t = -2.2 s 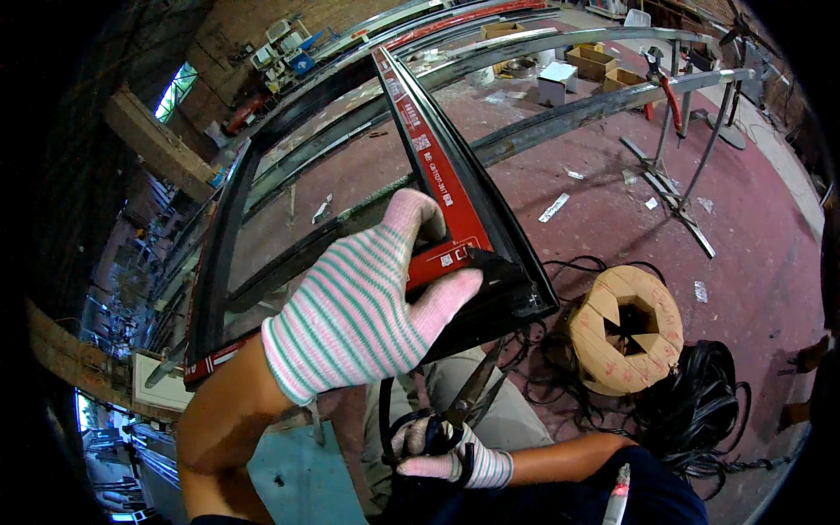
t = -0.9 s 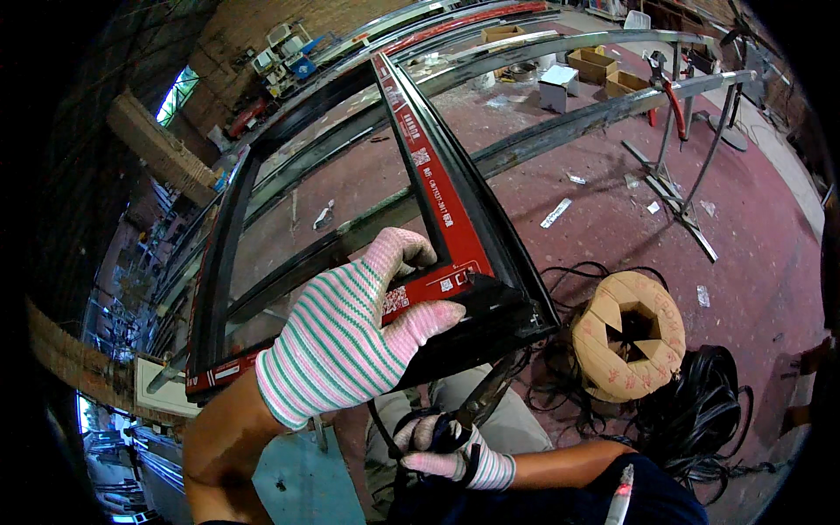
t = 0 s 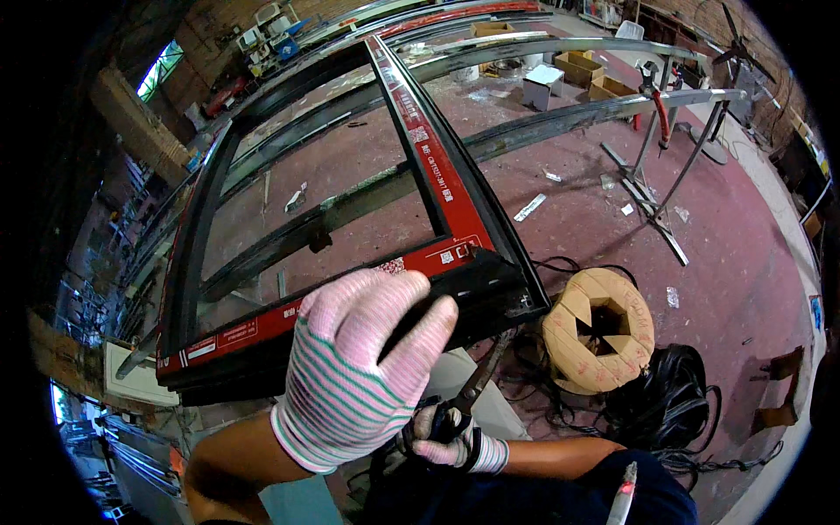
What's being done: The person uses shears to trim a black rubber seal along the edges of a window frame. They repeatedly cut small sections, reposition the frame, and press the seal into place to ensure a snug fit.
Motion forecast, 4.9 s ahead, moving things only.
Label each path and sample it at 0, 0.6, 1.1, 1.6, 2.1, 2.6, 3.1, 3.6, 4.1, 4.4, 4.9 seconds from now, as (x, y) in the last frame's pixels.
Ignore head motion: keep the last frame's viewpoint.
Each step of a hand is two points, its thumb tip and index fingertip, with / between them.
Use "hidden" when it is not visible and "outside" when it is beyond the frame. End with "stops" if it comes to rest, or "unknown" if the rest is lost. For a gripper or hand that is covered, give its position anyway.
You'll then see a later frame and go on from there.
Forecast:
large black-handled shears: (466, 396) (573, 355) (535, 185) (526, 185) (573, 115) (626, 120) (618, 251) (622, 258) (607, 249) stops
black rubber seal strip: (383, 457) (439, 399) (386, 349) (392, 346) (408, 336) (423, 308) (402, 321) (413, 320) (396, 325) stops
left hand: (405, 344)/(449, 306) (366, 404)/(380, 383) (438, 173)/(447, 168) (458, 172)/(466, 164) (473, 178)/(476, 171) (522, 177)/(518, 168) (522, 192)/(504, 180) (530, 198)/(514, 192) (518, 204)/(513, 193) (515, 206)/(517, 194) (513, 200)/(512, 191)
right hand: (412, 448)/(422, 446) (519, 385)/(515, 374) (508, 271)/(527, 249) (516, 262)/(539, 245) (544, 191)/(550, 172) (584, 164)/(586, 171) (600, 287)/(622, 278) (591, 301)/(629, 265) (587, 299)/(629, 254) (590, 302)/(636, 265) (586, 299)/(633, 261)

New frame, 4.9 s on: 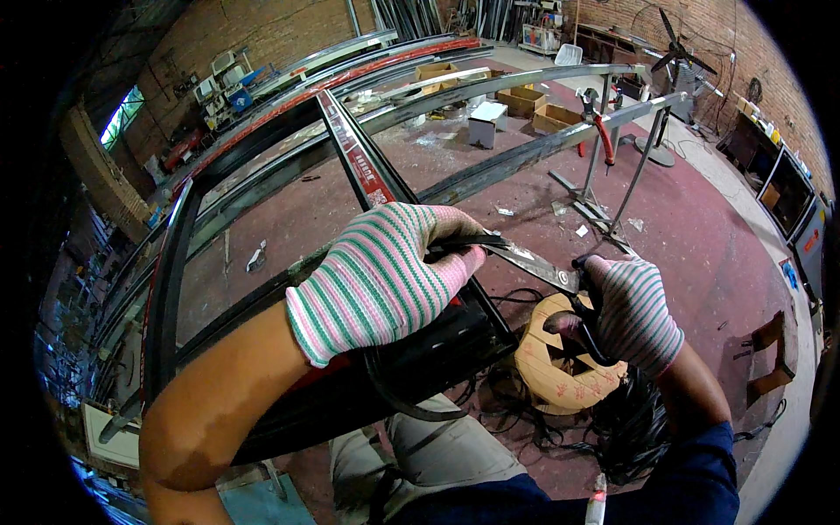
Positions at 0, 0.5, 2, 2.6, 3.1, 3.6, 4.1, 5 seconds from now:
large black-handled shears: (564, 280) (561, 280) (553, 285) (552, 283) (551, 281) (553, 282) (578, 279) (576, 309)
left hand: (471, 254)/(470, 244) (474, 252)/(470, 244) (472, 254)/(468, 246) (473, 252)/(466, 246) (471, 250)/(465, 248) (475, 250)/(465, 250) (479, 251)/(466, 247) (463, 236)/(450, 244)
right hand: (551, 330)/(591, 286) (548, 325)/(587, 290) (540, 334)/(579, 301) (538, 329)/(580, 293) (540, 325)/(577, 286) (551, 316)/(582, 294) (558, 305)/(592, 300) (551, 356)/(559, 337)

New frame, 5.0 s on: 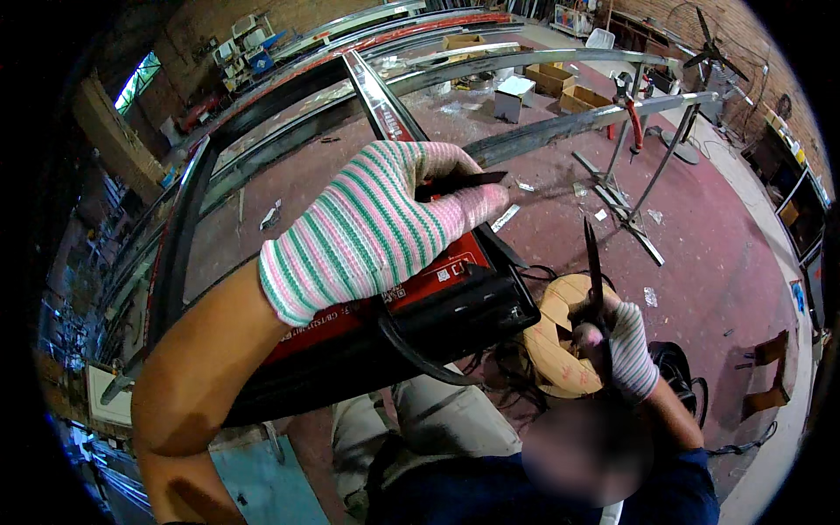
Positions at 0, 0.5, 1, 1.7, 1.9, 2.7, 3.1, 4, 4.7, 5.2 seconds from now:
large black-handled shears: (596, 289) (530, 311) (336, 287) (318, 279) stops
black window frame with red tape: (289, 201) (289, 201) (255, 212) (291, 211) (289, 203) (297, 206) (297, 201) (293, 206) (286, 203) (286, 203)
black rubber seal strip: (400, 344) (385, 410) (302, 428) (350, 419) (350, 422) (361, 418) (367, 417) (363, 419) (372, 445) (376, 443)
left hand: (497, 197)/(480, 205) (295, 334)/(332, 368) (220, 353)/(225, 359) (208, 354)/(224, 343) (208, 351)/(224, 339) (211, 346)/(224, 341) (206, 345)/(225, 341) (198, 354)/(217, 352) (355, 376)/(348, 356) (422, 294)/(416, 289)
right hand: (568, 334)/(576, 316) (511, 342)/(531, 329) (397, 348)/(399, 338) (561, 281)/(550, 225) (504, 347)/(516, 235) (485, 359)/(491, 241) (461, 354)/(487, 222) (502, 343)/(536, 235) (405, 441)/(393, 428) (390, 443)/(378, 432)

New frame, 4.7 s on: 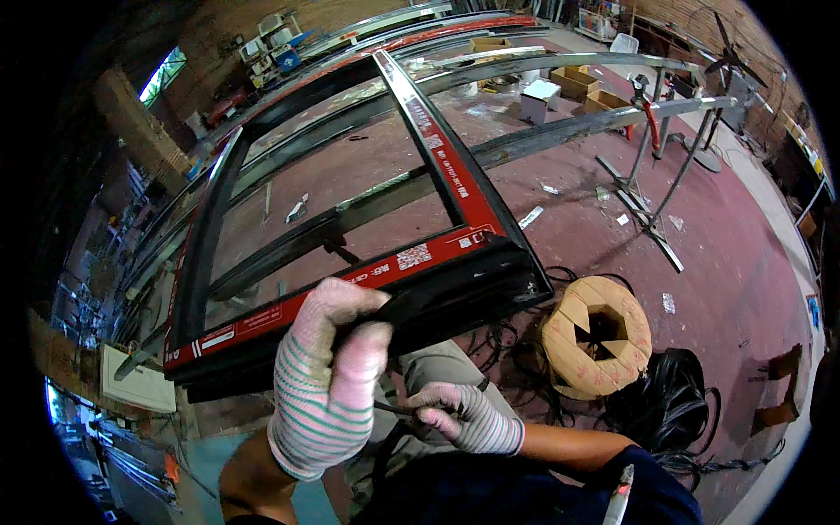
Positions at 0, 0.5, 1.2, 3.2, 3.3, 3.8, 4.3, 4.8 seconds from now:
black rubber seal strip: (391, 408) (394, 406) (385, 390) (400, 374) (393, 377) (385, 372) (373, 373) (370, 376)
left hand: (387, 320)/(381, 307) (451, 259)/(445, 253) (485, 256)/(462, 198) (472, 269)/(475, 207) (467, 276)/(484, 202) (455, 287)/(429, 217) (423, 293)/(401, 245) (405, 285)/(376, 257)
right hand: (422, 415)/(411, 403) (408, 414)/(396, 403) (404, 406)/(394, 396) (415, 394)/(404, 385) (412, 397)/(399, 386) (395, 397)/(375, 379) (384, 396)/(365, 378) (384, 396)/(366, 371)

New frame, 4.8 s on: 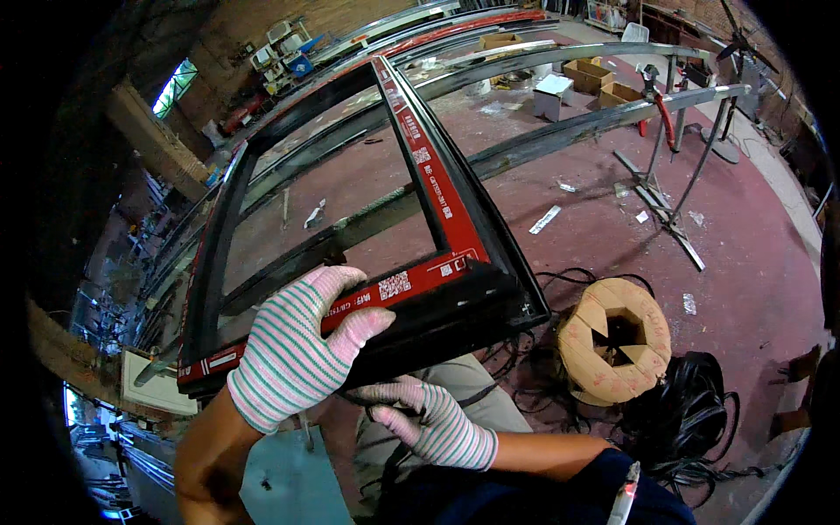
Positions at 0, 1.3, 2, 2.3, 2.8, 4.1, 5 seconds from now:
black window frame with red tape: (322, 203) (321, 212) (320, 197) (321, 200) (326, 204) (332, 181) (331, 178)
black rubber seal strip: (357, 400) (356, 400) (361, 409) (404, 384) (364, 417) (367, 361) (338, 373)
left hand: (383, 316)/(359, 283) (402, 308)/(360, 290) (387, 312)/(350, 285) (462, 285)/(405, 254) (431, 310)/(390, 269) (488, 222)/(437, 214) (452, 243)/(392, 224)
right hand: (375, 417)/(358, 392) (372, 413)/(364, 391) (370, 411)/(370, 388) (405, 408)/(407, 375) (363, 450)/(358, 441) (365, 356)/(349, 370) (337, 362)/(319, 373)

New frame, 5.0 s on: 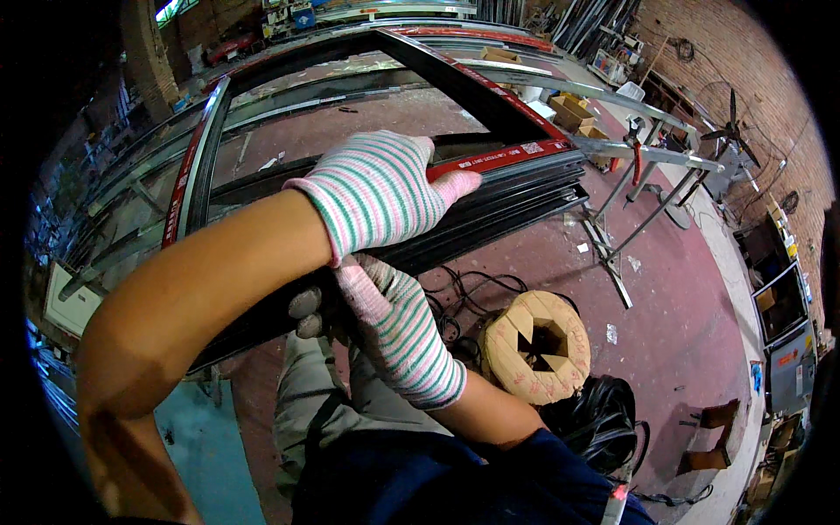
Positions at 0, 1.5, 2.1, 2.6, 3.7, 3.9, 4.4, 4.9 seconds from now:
black window frame with red tape: (344, 112) (358, 112) (348, 116) (332, 120) (328, 116) (333, 118) (314, 117) (306, 123)
black rubber seal strip: (328, 278) (267, 285) (247, 327) (261, 272) (257, 284) (261, 289) (237, 269) (255, 257)
left hand: (474, 181)/(410, 159) (452, 188)/(404, 172) (465, 191)/(405, 162) (440, 202)/(384, 181) (420, 198)/(373, 168) (436, 192)/(387, 160) (387, 201)/(358, 184) (253, 295)/(237, 282)
right hand: (345, 256)/(311, 272) (232, 302)/(208, 298) (238, 299)/(223, 289) (224, 290)/(206, 276) (214, 289)/(213, 271) (222, 288)/(221, 265) (204, 287)/(195, 277) (231, 344)/(218, 329)

